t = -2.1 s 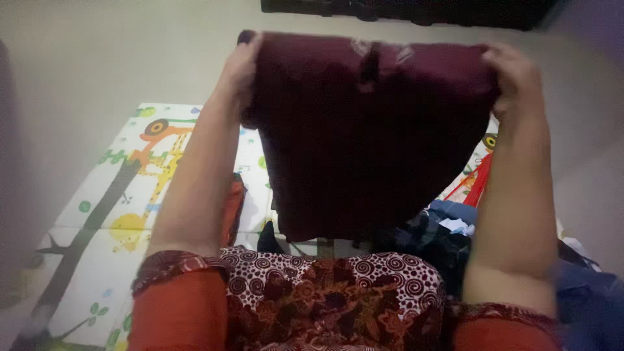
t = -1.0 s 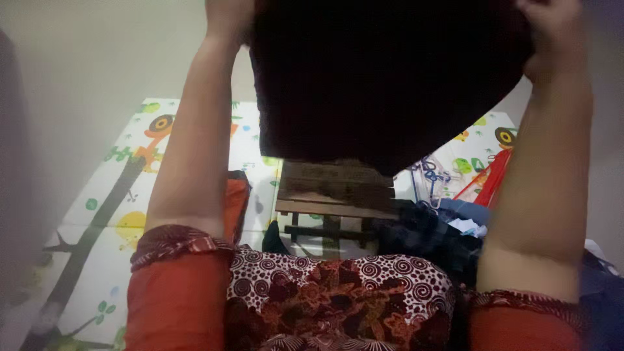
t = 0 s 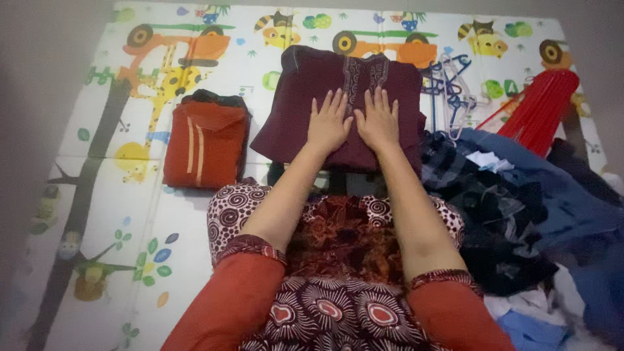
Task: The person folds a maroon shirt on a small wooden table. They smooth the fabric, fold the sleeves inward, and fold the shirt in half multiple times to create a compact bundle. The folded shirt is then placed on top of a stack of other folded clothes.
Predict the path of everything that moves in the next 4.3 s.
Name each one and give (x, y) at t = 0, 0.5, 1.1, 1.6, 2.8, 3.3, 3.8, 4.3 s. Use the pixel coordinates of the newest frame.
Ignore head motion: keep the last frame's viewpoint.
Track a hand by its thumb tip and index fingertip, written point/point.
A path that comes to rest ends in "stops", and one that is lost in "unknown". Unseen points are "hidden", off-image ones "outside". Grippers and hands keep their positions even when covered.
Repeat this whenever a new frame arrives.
maroon embroidered shirt: (349, 107) (349, 110) (351, 119) (348, 143) (360, 118) (357, 128) (352, 123) (360, 114)
left hand: (351, 119)/(345, 93) (352, 151)/(353, 121) (364, 85)/(344, 50) (309, 70)/(298, 75) (322, 79)/(324, 58) (325, 85)/(321, 80) (330, 72)/(314, 47) (314, 68)/(313, 49)
right hand: (356, 110)/(369, 89) (362, 113)/(369, 102) (378, 85)/(397, 62) (414, 71)/(398, 76) (429, 93)/(436, 81) (383, 80)/(385, 79) (387, 76)/(390, 85) (434, 85)/(435, 79)

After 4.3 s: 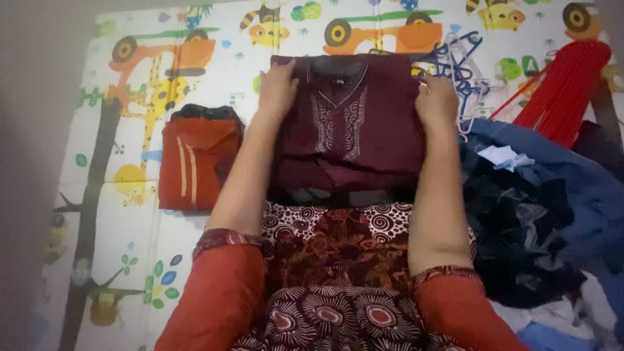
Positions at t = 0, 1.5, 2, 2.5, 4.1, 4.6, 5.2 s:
maroon embroidered shirt: (348, 125) (325, 134) (342, 127) (336, 157) hidden (568, 112) (344, 159)
left hand: (296, 84)/(292, 65) (363, 98)/(368, 72) (291, 89)/(286, 71) (273, 117)/(265, 106) unknown
right hand: (422, 87)/(423, 80) (370, 99)/(389, 81) (405, 87)/(406, 70) (413, 121)/(423, 113) unknown

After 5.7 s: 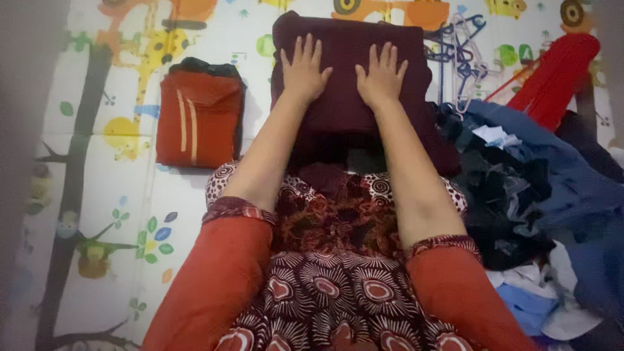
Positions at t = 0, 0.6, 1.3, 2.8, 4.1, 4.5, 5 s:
maroon embroidered shirt: (349, 86) (354, 82) (348, 98) (351, 74) (363, 86) (357, 86) (359, 83)
left hand: (334, 70)/(321, 40) (323, 92)/(308, 63) (334, 126)/(366, 117) (238, 39)/outside (224, 89)/(211, 92) (282, 88)/(266, 65) (360, 77)/(353, 70)
right hand: (359, 65)/(377, 42) (407, 96)/(417, 72) (423, 143)/(427, 134) (504, 82)/(506, 75) (527, 91)/(536, 96) (469, 102)/(484, 87) (428, 97)/(431, 86)

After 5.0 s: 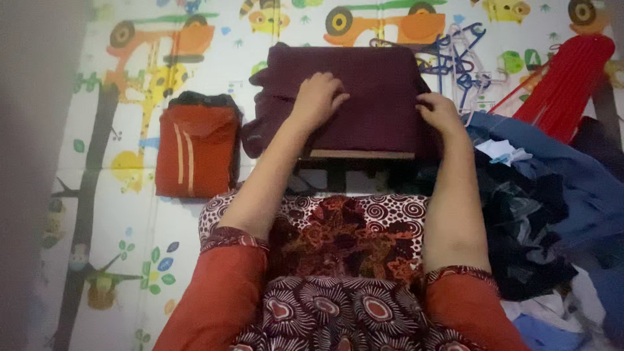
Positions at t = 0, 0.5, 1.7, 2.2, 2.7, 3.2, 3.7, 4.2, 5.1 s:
maroon embroidered shirt: (346, 99) (336, 100) (334, 91) (327, 91) (323, 91) (337, 100) stops
left hand: (344, 95)/(337, 88) (336, 92)/(328, 91) (265, 111)/(242, 99) (232, 112)/(234, 111) (225, 106)/(224, 114) (285, 121)/(264, 99) (350, 153)/(355, 125) (333, 151)/(347, 131) (293, 152)/(313, 129)
right hand: (417, 107)/(419, 96) (432, 87)/(433, 88) (367, 105)/(381, 78) (315, 134)/(309, 115) (323, 129)/(316, 124) (341, 141)/(347, 113) (411, 156)/(419, 118) (443, 137)/(440, 118) (462, 170)/(452, 155)

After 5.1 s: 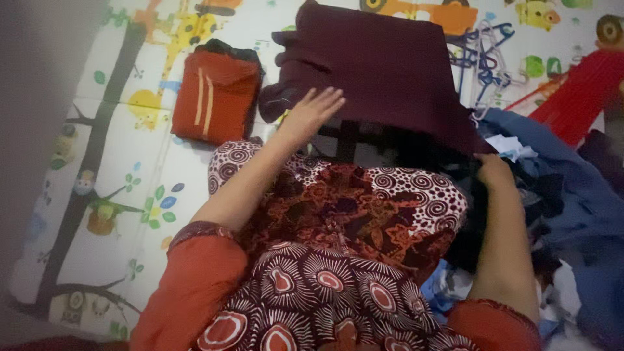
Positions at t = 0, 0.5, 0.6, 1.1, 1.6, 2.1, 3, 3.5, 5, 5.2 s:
maroon embroidered shirt: (369, 73) (368, 65) (368, 63) (368, 67) (374, 68) (378, 63) (362, 60) (370, 49) (344, 46) (337, 45)
left hand: (317, 119)/(342, 97) (269, 88)/(274, 96) (267, 83)/(265, 90) (283, 90)/(297, 111) (239, 54)/(243, 46) (275, 41)/(254, 21) (255, 62)/(268, 59) (251, 63)/(240, 45) (254, 71)/(219, 20) (249, 72)/(225, 23)
right hand: (481, 166)/(474, 150) (379, 84)/(388, 56) (375, 88)/(386, 62) (340, 88)/(348, 50) (280, 87)/(278, 58) (321, 40)/(304, 50) (272, 66)/(258, 53) (272, 33)/(257, 26) (259, 71)/(261, 27) (265, 55)/(253, 27)

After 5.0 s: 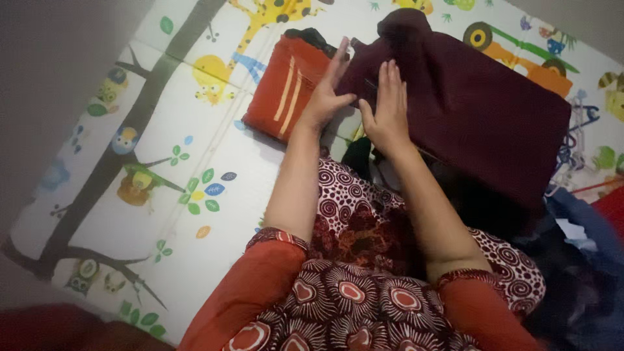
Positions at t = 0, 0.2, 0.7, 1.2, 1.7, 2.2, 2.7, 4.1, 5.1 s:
maroon embroidered shirt: (468, 109) (461, 106) (471, 111) (469, 107) (461, 115) (459, 122) (448, 120) (476, 123) (475, 121)
left hand: (358, 99)/(345, 39) (351, 98)/(348, 44) (355, 81)/(356, 62) (343, 79)/(350, 63) (332, 90)/(339, 72) (330, 106)/(333, 76) (322, 107)/(325, 88) (423, 148)/(419, 113) (426, 160)/(427, 111)
right hand: (361, 100)/(385, 60) (374, 87)/(375, 56) (373, 59)/(372, 52) (411, 147)/(420, 119) (536, 160)/(541, 149) (552, 152)/(550, 151) (539, 185)/(519, 186) (523, 151)/(569, 145) (542, 137)/(545, 142)

